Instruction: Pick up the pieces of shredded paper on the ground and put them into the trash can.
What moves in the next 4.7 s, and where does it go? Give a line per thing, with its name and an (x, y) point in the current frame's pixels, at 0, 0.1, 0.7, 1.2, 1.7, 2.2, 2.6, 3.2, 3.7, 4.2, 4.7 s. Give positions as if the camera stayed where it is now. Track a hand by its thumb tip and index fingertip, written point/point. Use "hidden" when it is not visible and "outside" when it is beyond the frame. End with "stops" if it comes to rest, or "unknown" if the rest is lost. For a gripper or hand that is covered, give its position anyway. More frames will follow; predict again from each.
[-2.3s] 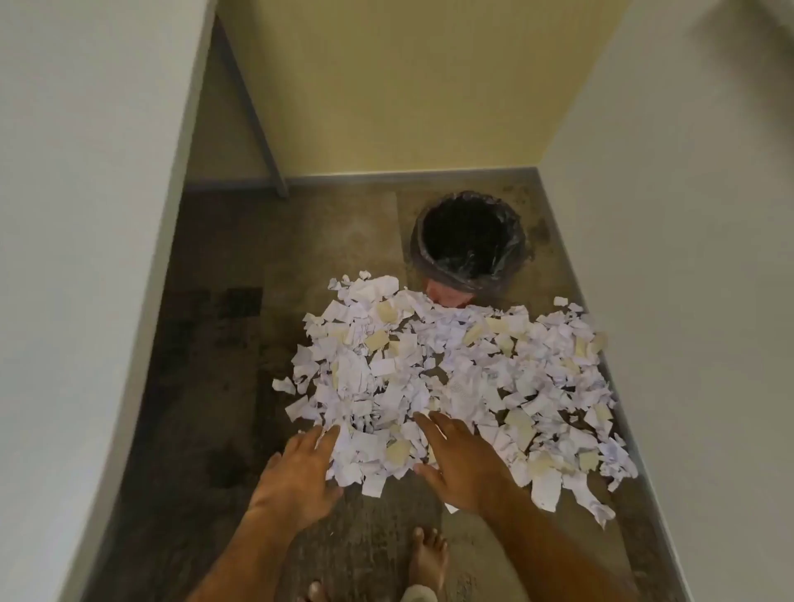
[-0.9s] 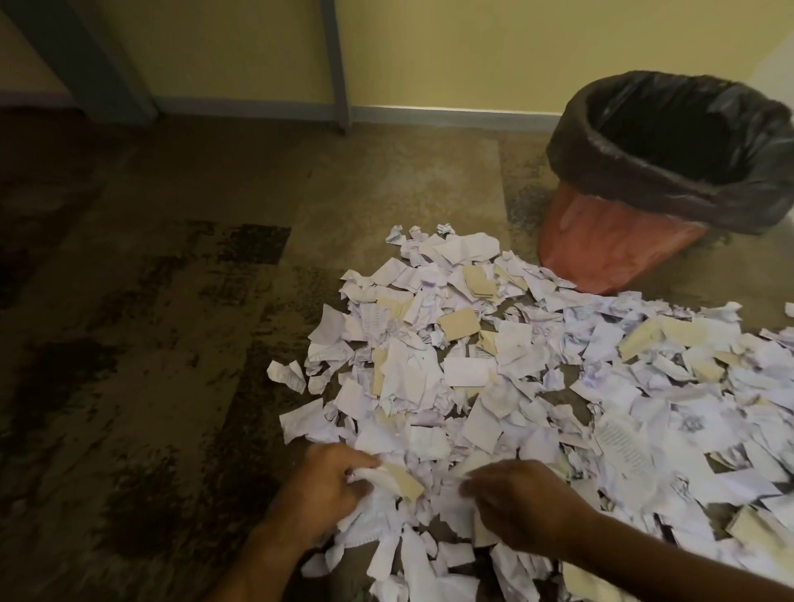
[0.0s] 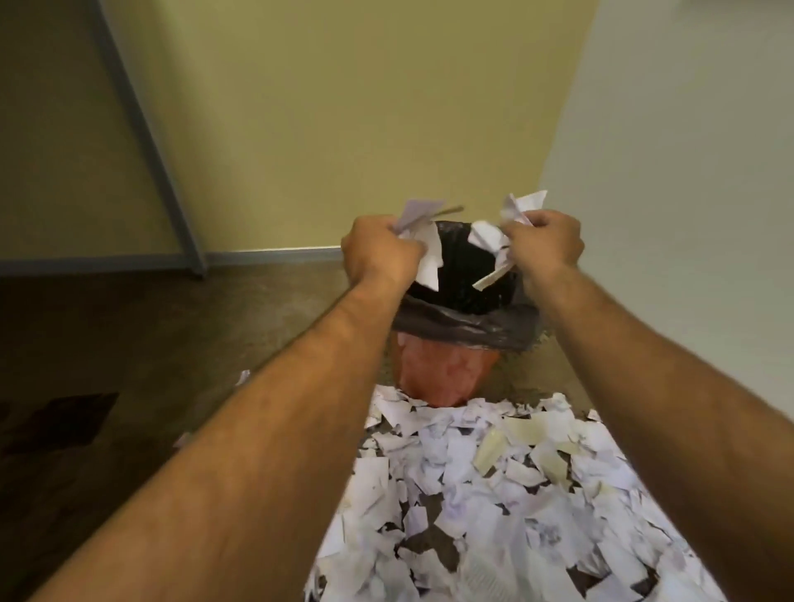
handful of paper scraps: (422, 233) (433, 221) hidden hidden hidden hidden hidden hidden hidden hidden hidden
handful of paper scraps: (506, 233) (488, 278) hidden hidden hidden hidden hidden hidden hidden hidden hidden
handful of paper scraps: hidden hidden hidden hidden hidden outside (301, 471) (455, 288) hidden hidden hidden
handful of paper scraps: hidden hidden hidden hidden outside outside (447, 396) (492, 288) hidden hidden hidden
left hand: (432, 238)/(420, 234) (458, 216)/(429, 211) (343, 464)/(350, 440) outside outside outside (333, 466)/(333, 441) (454, 193)/(413, 216) (324, 420)/(320, 419) outside outside
right hand: (506, 220)/(504, 221) (502, 224)/(498, 229) (403, 445)/(401, 426) outside outside outside (438, 410)/(434, 391) (491, 260)/(515, 231) (378, 463)/(377, 425) outside outside

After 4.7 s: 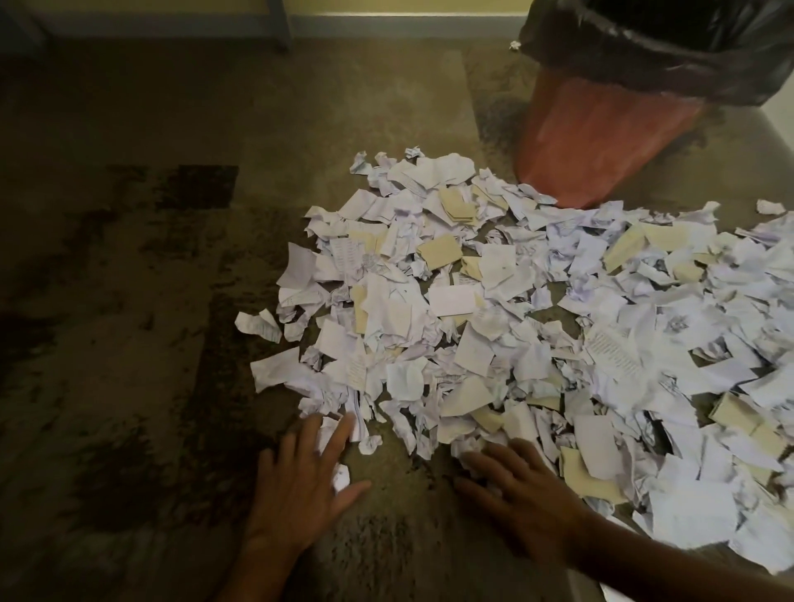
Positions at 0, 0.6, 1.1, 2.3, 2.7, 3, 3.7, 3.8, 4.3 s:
handful of paper scraps: hidden (354, 454) (385, 329) (668, 6) hidden hidden hidden hidden hidden
handful of paper scraps: hidden hidden (541, 331) (683, 54) hidden hidden hidden hidden hidden
handful of paper scraps: hidden hidden hidden hidden hidden hidden (380, 419) (380, 419) (399, 401)
left hand: (369, 484)/(343, 419) (369, 455)/(366, 435) (400, 331)/(397, 320) outside outside (515, 264)/(498, 241) (399, 470)/(376, 401) (411, 452)/(387, 389) (402, 430)/(405, 407)
right hand: (472, 528)/(453, 480) (471, 477)/(462, 457) (546, 358)/(542, 343) outside outside/(722, 3) (535, 352)/(536, 315) (465, 449)/(457, 405) (447, 438)/(452, 390) (441, 419)/(440, 404)

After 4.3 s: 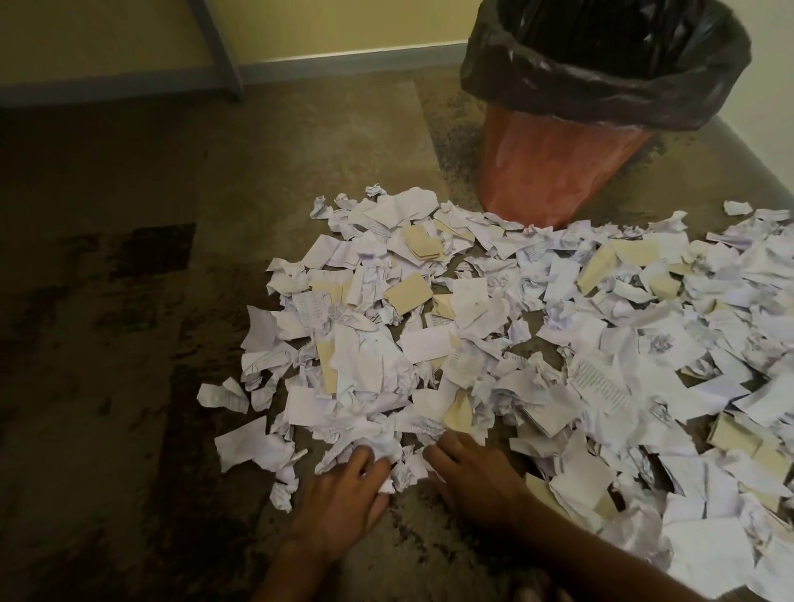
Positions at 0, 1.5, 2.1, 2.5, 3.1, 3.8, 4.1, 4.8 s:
handful of paper scraps: (376, 469) (598, 47) hidden hidden hidden hidden hidden hidden
handful of paper scraps: hidden hidden hidden (299, 419) (315, 430) (297, 378) (373, 156) hidden
handful of paper scraps: hidden hidden hidden hidden (355, 409) (411, 348) (566, 91) hidden
left hand: (385, 498)/(386, 470) outside (372, 171)/(363, 168) (299, 460)/(247, 368) (330, 469)/(328, 393) (316, 408)/(308, 367) (408, 217)/(385, 159) outside
right hand: (425, 481)/(424, 461) (680, 14)/outside (459, 214)/(453, 191) (371, 476)/(331, 405) (370, 446)/(337, 422) (404, 350)/(405, 333) (530, 118)/(539, 90) (622, 5)/outside

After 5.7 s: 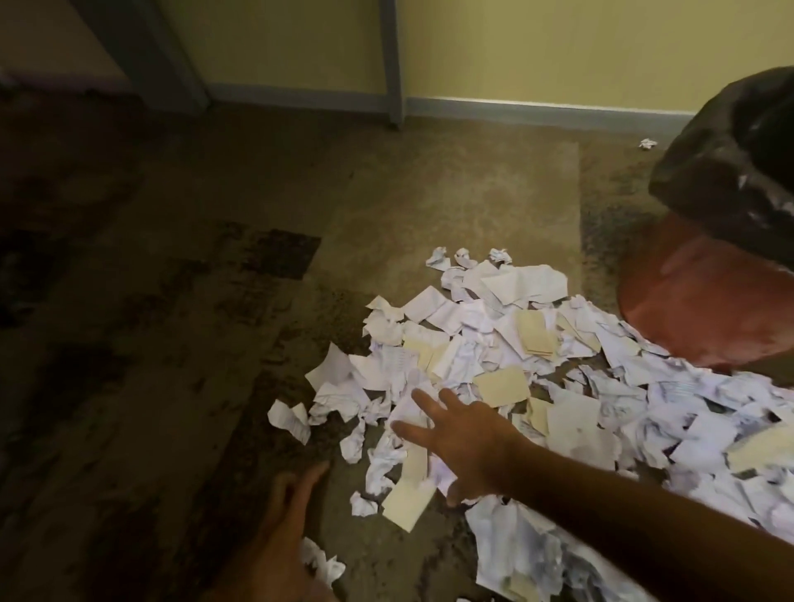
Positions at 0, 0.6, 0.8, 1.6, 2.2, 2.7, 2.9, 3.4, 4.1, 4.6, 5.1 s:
handful of paper scraps: hidden (380, 471) (383, 471) (711, 135) hidden hidden hidden hidden hidden hidden hidden
handful of paper scraps: (416, 416) (418, 420) (421, 420) outside hidden hidden hidden hidden hidden hidden hidden
handful of paper scraps: hidden hidden hidden hidden hidden (418, 478) (418, 478) (417, 478) (405, 481) (471, 425) outside
handful of paper scraps: hidden hidden hidden hidden hidden (542, 493) (542, 493) (493, 481) (501, 498) (694, 507) outside
left hand: (344, 582)/(334, 455) (380, 501)/(395, 430) (377, 488)/(388, 450) (727, 163)/(751, 80) outside (449, 400)/(444, 331) (402, 511)/(443, 396) (401, 512)/(444, 461) (409, 528)/(448, 467) (476, 443)/(471, 421) outside
right hand: (446, 494)/(390, 418) (450, 461)/(411, 439) (458, 459)/(424, 440) outside outside (508, 420)/(507, 365) (475, 547)/(455, 432) (483, 511)/(459, 459) (496, 513)/(479, 473) (557, 456)/(595, 443) outside

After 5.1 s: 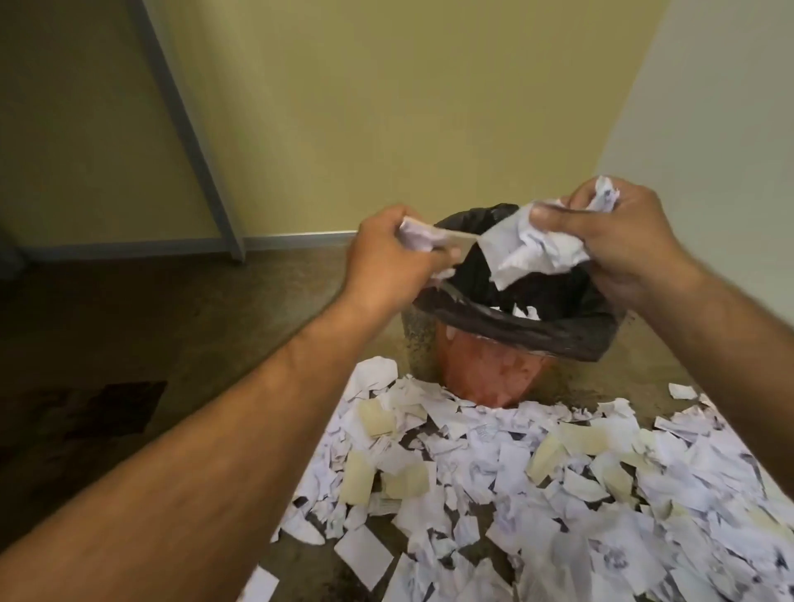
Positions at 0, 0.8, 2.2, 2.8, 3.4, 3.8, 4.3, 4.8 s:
handful of paper scraps: hidden (186, 549) (233, 571) (223, 520) (435, 195) (513, 300) hidden hidden
handful of paper scraps: hidden (264, 495) (244, 483) (250, 486) (533, 226) hidden hidden hidden
left hand: (467, 253)/(432, 239) (306, 238)/(293, 239) (248, 598)/(226, 556) (218, 532)/(212, 520) (453, 222)/(444, 211) (488, 195)/(465, 214) (260, 453)/(220, 412) outside/(181, 545)
right hand: (530, 220)/(575, 216) (433, 262)/(433, 239) (245, 534)/(237, 517) (276, 480)/(270, 474) (525, 243)/(530, 233) (559, 273)/(551, 229) (341, 400)/(329, 356) (338, 547)/(271, 483)

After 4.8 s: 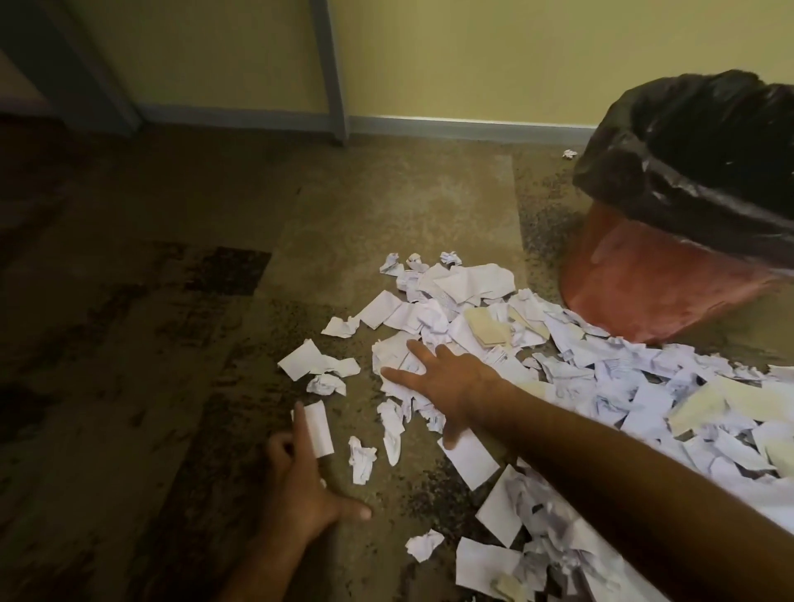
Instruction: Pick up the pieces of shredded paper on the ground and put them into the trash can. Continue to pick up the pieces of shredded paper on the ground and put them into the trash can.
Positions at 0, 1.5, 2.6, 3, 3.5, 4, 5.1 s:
handful of paper scraps: (323, 434) (378, 415) outside hidden hidden hidden hidden
handful of paper scraps: (403, 379) (417, 380) (775, 139) hidden hidden hidden hidden
handful of paper scraps: hidden hidden hidden hidden (502, 600) (502, 600) (545, 483)
left hand: (376, 516)/(296, 401) (365, 428)/(356, 403) outside/(771, 80) (714, 122)/(691, 123) outside/(456, 475) outside/(556, 564) (605, 524)/(613, 492)
right hand: (444, 441)/(382, 366) (396, 404)/(394, 386) (773, 166)/outside (789, 117)/outside (590, 556)/(589, 518) outside outside

